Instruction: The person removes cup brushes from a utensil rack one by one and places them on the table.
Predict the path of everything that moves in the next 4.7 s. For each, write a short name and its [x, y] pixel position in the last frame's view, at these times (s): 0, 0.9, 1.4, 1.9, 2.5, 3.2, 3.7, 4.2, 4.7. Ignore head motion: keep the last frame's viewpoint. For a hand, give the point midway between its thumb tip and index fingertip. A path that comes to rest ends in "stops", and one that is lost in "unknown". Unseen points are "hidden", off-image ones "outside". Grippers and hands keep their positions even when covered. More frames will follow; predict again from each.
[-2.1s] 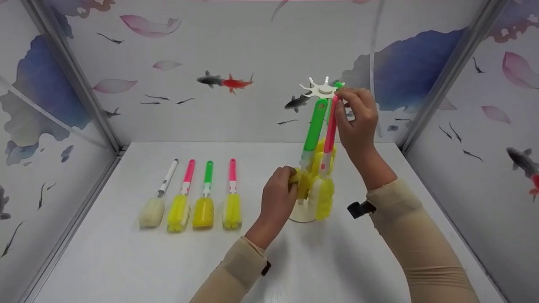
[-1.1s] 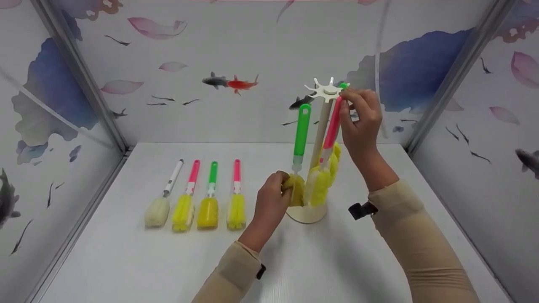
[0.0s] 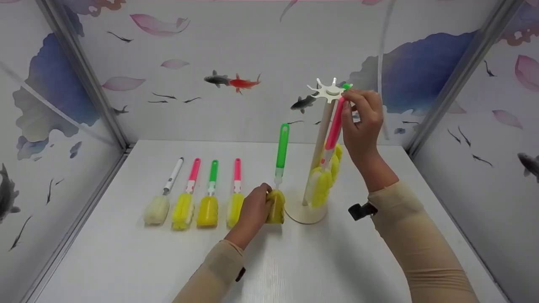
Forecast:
green-handled sponge brush: [280, 175] [274, 177] [270, 185] [268, 190] [267, 193] [267, 194] [268, 195] [274, 218] [274, 218]
left hand: [277, 196] [273, 194] [270, 198] [269, 202] [266, 201] [264, 201] [264, 200] [268, 188] [277, 174]

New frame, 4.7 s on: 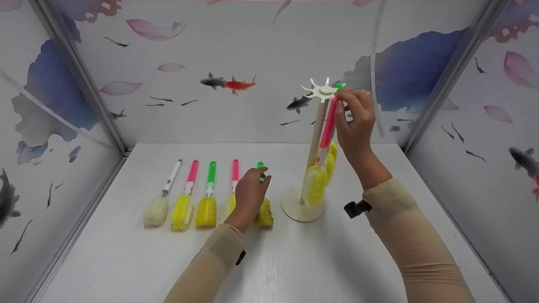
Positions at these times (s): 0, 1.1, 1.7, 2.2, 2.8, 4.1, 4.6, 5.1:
left hand: [274, 173] [282, 153] [301, 138] [316, 129] [323, 114] [336, 98] stops
right hand: [342, 99] [341, 99] [342, 100] [342, 100] [342, 100] [342, 101] [350, 108] [350, 140]

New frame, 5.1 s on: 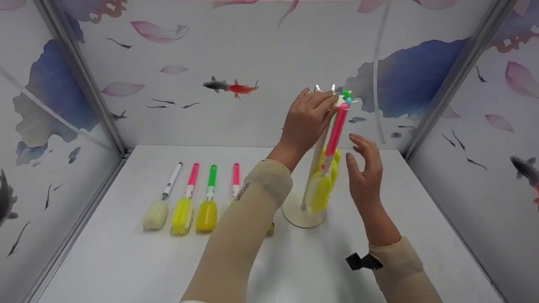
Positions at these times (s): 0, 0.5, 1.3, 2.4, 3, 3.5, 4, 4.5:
right hand: [354, 146] [337, 171] [325, 183] [323, 189] [327, 191] [328, 190] [330, 190] [333, 190]

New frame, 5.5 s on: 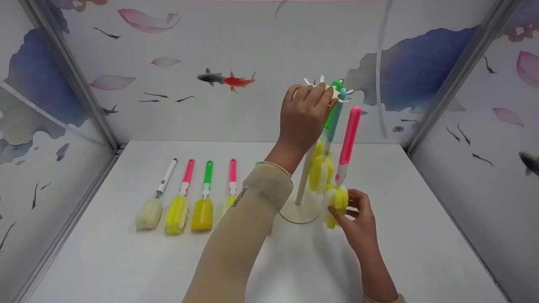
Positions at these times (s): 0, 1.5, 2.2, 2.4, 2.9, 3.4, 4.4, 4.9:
pink-handled sponge brush: [343, 168] [329, 193] [327, 209] [325, 211] [327, 213] [328, 215] [324, 222] [324, 222]
left hand: [337, 95] [330, 91] [331, 93] [331, 93] [332, 93] [332, 91] [330, 97] [325, 97]
right hand: [341, 199] [348, 208] [343, 214] [342, 215] [342, 215] [341, 214] [337, 193] [323, 191]

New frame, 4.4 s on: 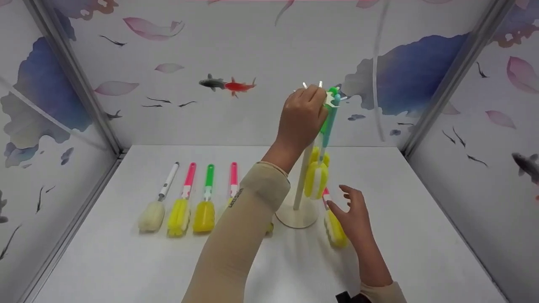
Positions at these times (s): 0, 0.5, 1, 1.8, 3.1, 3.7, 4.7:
teal-handled sponge brush: [323, 152] [323, 152] [319, 152] [327, 155] [348, 156] [358, 168] [353, 187]
right hand: [337, 194] [323, 192] [319, 189] [333, 196] [356, 201] [367, 208] [371, 215]

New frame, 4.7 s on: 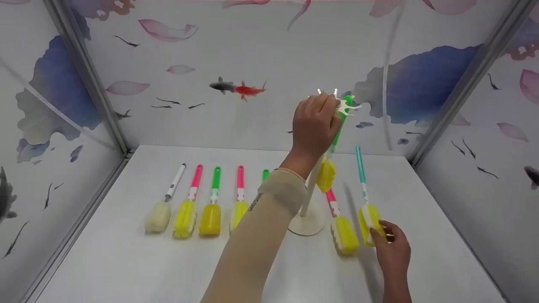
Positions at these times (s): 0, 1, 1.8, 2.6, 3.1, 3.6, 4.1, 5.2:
teal-handled sponge brush: [365, 197] [362, 209] [358, 213] [357, 213] [352, 194] stops
right hand: [379, 225] [374, 231] [367, 230] [369, 222] [358, 201] [341, 178] [332, 169] [328, 176]

